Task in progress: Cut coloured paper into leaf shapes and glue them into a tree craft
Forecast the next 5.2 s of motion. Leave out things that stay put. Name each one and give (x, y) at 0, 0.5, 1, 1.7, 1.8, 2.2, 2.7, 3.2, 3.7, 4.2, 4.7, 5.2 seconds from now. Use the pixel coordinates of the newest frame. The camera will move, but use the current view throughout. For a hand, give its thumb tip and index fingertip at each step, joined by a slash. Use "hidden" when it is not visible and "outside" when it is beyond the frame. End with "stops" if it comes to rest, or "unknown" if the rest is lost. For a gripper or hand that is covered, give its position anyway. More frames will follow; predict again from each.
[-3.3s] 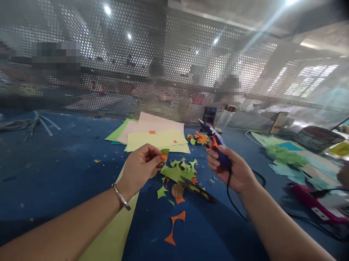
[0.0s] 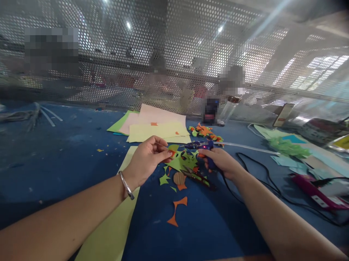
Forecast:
blue hot glue gun: (203, 146) (199, 154) stops
small green and orange paper leaf piece: (173, 151) (176, 161) (180, 163) (184, 163) (184, 164) (183, 163) (185, 162) stops
left hand: (175, 152)/(167, 147) (178, 163)/(173, 154) (181, 168)/(175, 156) (186, 164)/(183, 162) (185, 163)/(182, 163) (185, 161)/(180, 162) (185, 160)/(180, 159) (187, 165)/(183, 159) (186, 162)/(183, 160) (187, 162)/(183, 161) (188, 164)/(184, 163) (187, 165)/(184, 163)
right hand: (197, 150)/(204, 159) (199, 151)/(204, 157) (186, 170)/(186, 171) (189, 168)/(187, 170) (189, 169)/(187, 170) (188, 169)/(185, 171) (188, 169)/(186, 168) (188, 170)/(188, 169) (188, 170)/(189, 170) (188, 170)/(187, 169) stops

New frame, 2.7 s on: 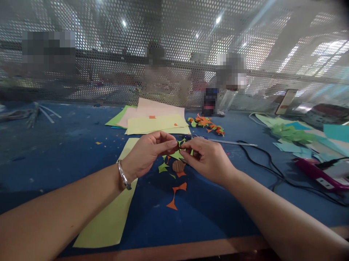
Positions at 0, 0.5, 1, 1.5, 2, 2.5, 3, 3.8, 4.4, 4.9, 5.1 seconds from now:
left hand: (179, 142)/(175, 143) (181, 146)/(177, 143) (180, 144)/(178, 144) (181, 144)/(178, 144) (182, 146)/(178, 146) (181, 147)/(179, 146) (181, 148)/(179, 147) (181, 149)/(179, 147) (181, 146)/(179, 146) (181, 148)/(181, 143) (181, 151)/(181, 143)

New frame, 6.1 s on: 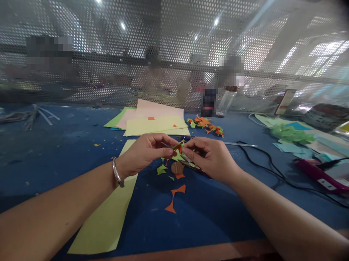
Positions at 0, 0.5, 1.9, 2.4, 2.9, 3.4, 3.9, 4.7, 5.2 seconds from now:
blue hot glue gun: (193, 137) (193, 137) (193, 137) (193, 137) (193, 137) (193, 137) (200, 145) (231, 112) (242, 101)
small green and orange paper leaf piece: (178, 148) (177, 149) (179, 154) (178, 156) (170, 144) (166, 138) (164, 137) (165, 135) (172, 145)
left hand: (177, 153)/(178, 147) (175, 148)/(175, 147) (180, 152)/(177, 153) (180, 162)/(181, 149) (170, 145)/(167, 139) (167, 139)/(160, 136) (163, 137)/(159, 134) (163, 136)/(158, 135) (171, 145)/(167, 143)
right hand: (185, 151)/(184, 155) (184, 152)/(183, 156) (184, 154)/(181, 155) (184, 154)/(182, 157) (191, 143)/(189, 145) (203, 144)/(207, 149) (201, 150)/(211, 152) (230, 114)/(227, 117) (236, 110)/(235, 113)

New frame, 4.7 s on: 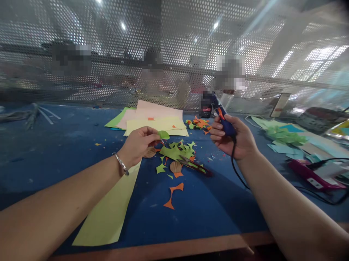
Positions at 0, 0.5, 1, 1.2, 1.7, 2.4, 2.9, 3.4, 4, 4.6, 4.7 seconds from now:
blue hot glue gun: (221, 116) (232, 107) (199, 127) (193, 136) (189, 140) (189, 140) (191, 140) (196, 135) (195, 145) (188, 136) (188, 136)
small green and orange paper leaf piece: (164, 136) (171, 145) (167, 143) (166, 143) (166, 143) (166, 144) (166, 145) (167, 144) (170, 145) (174, 146) (174, 147)
left hand: (163, 136)/(158, 135) (170, 145)/(167, 143) (165, 142)/(163, 142) (164, 141)/(162, 142) (164, 142)/(162, 142) (165, 143)/(162, 143) (164, 145)/(162, 144) (163, 143)/(163, 143) (164, 143)/(165, 143) (170, 144)/(169, 144) (171, 143)/(171, 145)
right hand: (224, 117)/(222, 119) (230, 113)/(229, 116) (199, 138)/(203, 143) (194, 147)/(198, 149) (195, 150)/(199, 150) (195, 150)/(203, 151) (196, 150)/(200, 151) (193, 143)/(203, 150) (197, 144)/(208, 153) (183, 151)/(184, 156) (183, 151)/(184, 157)

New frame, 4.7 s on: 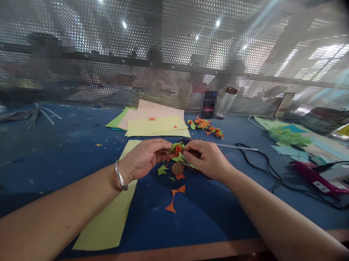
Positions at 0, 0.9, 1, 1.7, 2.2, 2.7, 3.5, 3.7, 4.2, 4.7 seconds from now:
small green and orange paper leaf piece: (177, 149) (177, 154) (177, 152) (175, 179) (174, 179) (174, 179) (174, 179) (174, 179) hidden hidden
dark red-handled scissors: (199, 170) (199, 170) (199, 170) (199, 170) (192, 161) (194, 155) (199, 146) (202, 145) (185, 144) (184, 144)
long pale yellow paper strip: (113, 197) (113, 197) (113, 197) (113, 197) (113, 197) (113, 197) (107, 175) (106, 181) (142, 201) (142, 195)
left hand: (173, 146)/(174, 147) (178, 151)/(176, 153) (177, 151)/(175, 154) (172, 176)/(176, 177) (166, 150)/(163, 147) (151, 141)/(149, 138) (135, 134)/(134, 125) (146, 138)/(151, 120) (176, 154)/(178, 154) (173, 148)/(175, 149)
right hand: (186, 153)/(186, 159) (183, 158)/(182, 163) (182, 159)/(181, 163) (190, 167)/(194, 168) (196, 169)/(198, 171) (196, 154)/(201, 157) (198, 143)/(201, 148) (196, 141)/(201, 144) (178, 151)/(182, 151) (180, 151)/(185, 156)

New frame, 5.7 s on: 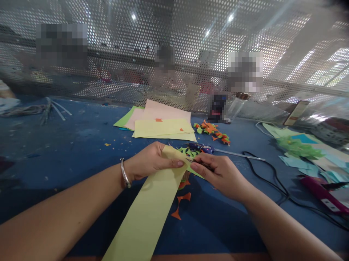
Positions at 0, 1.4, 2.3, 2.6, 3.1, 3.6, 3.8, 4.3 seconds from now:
dark red-handled scissors: (196, 161) (199, 163) (201, 165) stops
left hand: (186, 165)/(186, 167) (189, 164)/(185, 172) (192, 168)/(181, 177) (192, 168)/(186, 175) (191, 165)/(190, 171) (192, 169)/(189, 176) (192, 169)/(188, 176) (193, 170)/(181, 179)

